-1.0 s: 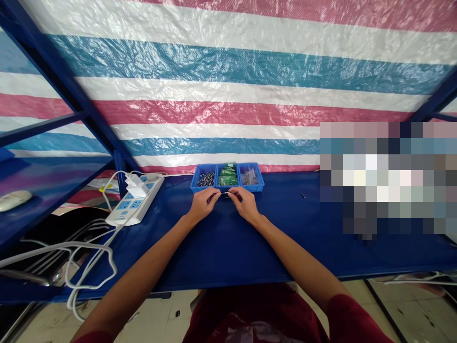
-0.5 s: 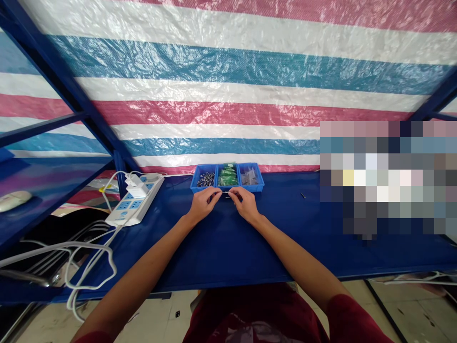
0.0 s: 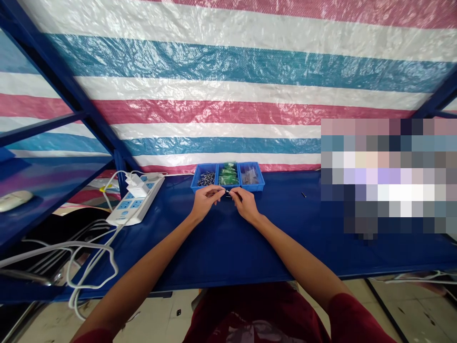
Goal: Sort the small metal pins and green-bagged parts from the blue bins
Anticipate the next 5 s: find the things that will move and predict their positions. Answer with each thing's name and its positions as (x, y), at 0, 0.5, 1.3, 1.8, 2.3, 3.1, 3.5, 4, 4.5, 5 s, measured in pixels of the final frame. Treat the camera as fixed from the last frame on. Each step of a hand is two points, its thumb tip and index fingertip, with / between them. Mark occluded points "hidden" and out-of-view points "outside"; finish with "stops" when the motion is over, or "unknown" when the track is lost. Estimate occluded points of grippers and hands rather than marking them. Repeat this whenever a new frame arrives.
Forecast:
small metal pin: (227, 191) (230, 187) (224, 194) (225, 187) (226, 192) (227, 192) (225, 196) (224, 194) (213, 184) hidden
left hand: (225, 192)/(224, 192) (222, 190)/(225, 188) (223, 190)/(223, 189) (218, 186)/(215, 200) (224, 191)/(223, 192) (225, 193)/(226, 187) (224, 192)/(225, 187) (223, 190)/(220, 200) (215, 183)/(214, 193) (204, 175)/(209, 177)

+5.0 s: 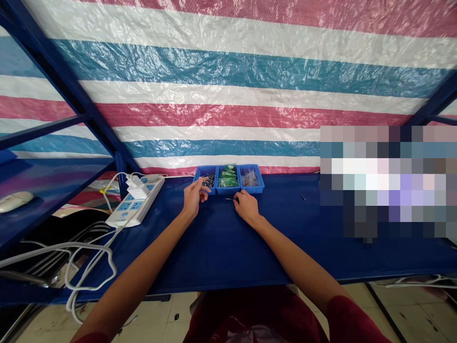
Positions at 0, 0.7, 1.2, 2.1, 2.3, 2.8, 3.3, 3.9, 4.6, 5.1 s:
small metal pin: (230, 199) (227, 194) (226, 192) (227, 195) (228, 194) (226, 196) (227, 194) (228, 191) (228, 190) (225, 193)
left hand: (204, 177)/(209, 179) (224, 195)/(225, 193) (222, 193)/(222, 195) (224, 196)/(224, 197) (224, 196)/(225, 192) (223, 194)/(223, 200) (223, 195)/(222, 200) (220, 190)/(222, 188) stops
right hand: (235, 200)/(234, 200) (233, 195)/(230, 197) (232, 193)/(230, 195) (232, 194)/(229, 195) (232, 194)/(229, 196) (230, 196)/(228, 197) (232, 193)/(230, 197) (235, 191)/(230, 195) (235, 191)/(231, 194) (228, 197)/(225, 196)

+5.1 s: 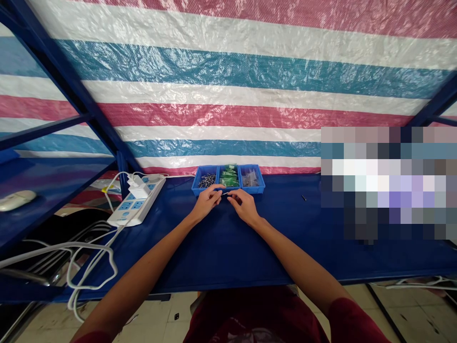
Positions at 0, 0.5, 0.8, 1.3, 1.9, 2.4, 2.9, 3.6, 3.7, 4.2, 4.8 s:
small metal pin: (226, 193) (224, 196) (227, 191) (227, 193) (230, 189) (228, 190) (205, 178) hidden hidden hidden hidden
left hand: (223, 191)/(226, 188) (222, 189)/(226, 188) (223, 192)/(224, 190) (225, 194)/(225, 194) (224, 194)/(227, 193) (224, 194)/(226, 194) (205, 178)/(205, 177) (221, 193)/(224, 186) stops
right hand: (228, 197)/(226, 196) (229, 197)/(228, 199) (233, 193)/(232, 195) (230, 195)/(230, 198) (237, 190)/(233, 189) (236, 191)/(232, 191) (236, 192)/(231, 193) (233, 194)/(229, 196) (234, 194)/(229, 195) (241, 191)/(242, 183) (249, 180)/(244, 170)

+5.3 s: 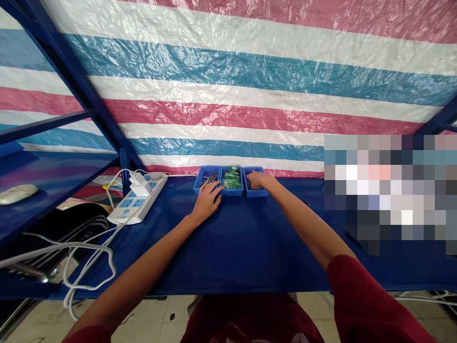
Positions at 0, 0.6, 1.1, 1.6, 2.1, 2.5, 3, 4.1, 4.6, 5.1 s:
bunch of clear parts bags: (253, 182) (251, 182) (251, 181) (250, 174) (231, 207) (234, 212) (236, 213) (236, 213) (230, 213) (229, 210)
single clear parts bag: hidden hidden hidden hidden (255, 186) (255, 186) (253, 185) (239, 201) hidden hidden
left hand: (219, 194)/(225, 189) (233, 207)/(238, 206) (231, 205)/(236, 206) (220, 193)/(224, 192) (218, 193)/(223, 191) (222, 194)/(226, 193) (224, 197)/(229, 196) (227, 203)/(230, 197) (226, 217)/(233, 200) (223, 213)/(230, 207)
right hand: (254, 189)/(247, 182) (250, 184)/(247, 181) (250, 180)/(247, 178) (249, 166)/(243, 165) (231, 206)/(222, 196) (226, 215)/(228, 194) (255, 187)/(250, 180) (241, 200)/(239, 196) (233, 224)/(235, 203) (235, 217)/(232, 202)

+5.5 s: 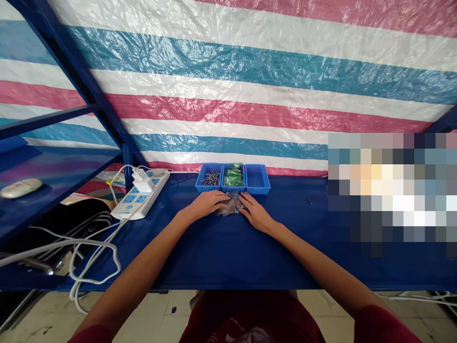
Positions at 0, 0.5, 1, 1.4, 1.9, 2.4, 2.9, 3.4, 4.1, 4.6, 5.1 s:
bunch of green parts bags: (234, 176) (234, 176) (234, 178) (233, 178) (232, 178) (232, 178) (231, 178) (230, 174) (238, 191) (237, 205) (233, 208)
left hand: (228, 205)/(231, 200) (223, 193)/(228, 189) (221, 191)/(227, 189) (220, 191)/(224, 189) (219, 191)/(224, 189) stops
right hand: (240, 209)/(235, 197) (238, 175)/(237, 161) (227, 183)/(230, 165) (233, 187)/(230, 176) (234, 187)/(228, 175) unknown

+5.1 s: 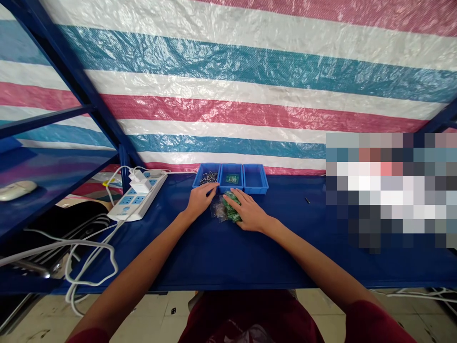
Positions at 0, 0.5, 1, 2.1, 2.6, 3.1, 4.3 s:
bunch of clear parts bags: (221, 210) (221, 210) (226, 208) (229, 212) (230, 215) (230, 215) (235, 213)
left hand: (216, 188)/(221, 185) (214, 186)/(220, 182) (228, 197)/(232, 188) (228, 215)/(235, 201) (226, 218)/(231, 200) (225, 217)/(232, 204) (222, 213)/(221, 198)
right hand: (237, 223)/(224, 197) (227, 235)/(225, 198) (233, 216)/(234, 192) (239, 219)/(240, 196) (240, 223)/(238, 198) (242, 217)/(241, 193) (250, 220)/(255, 199)

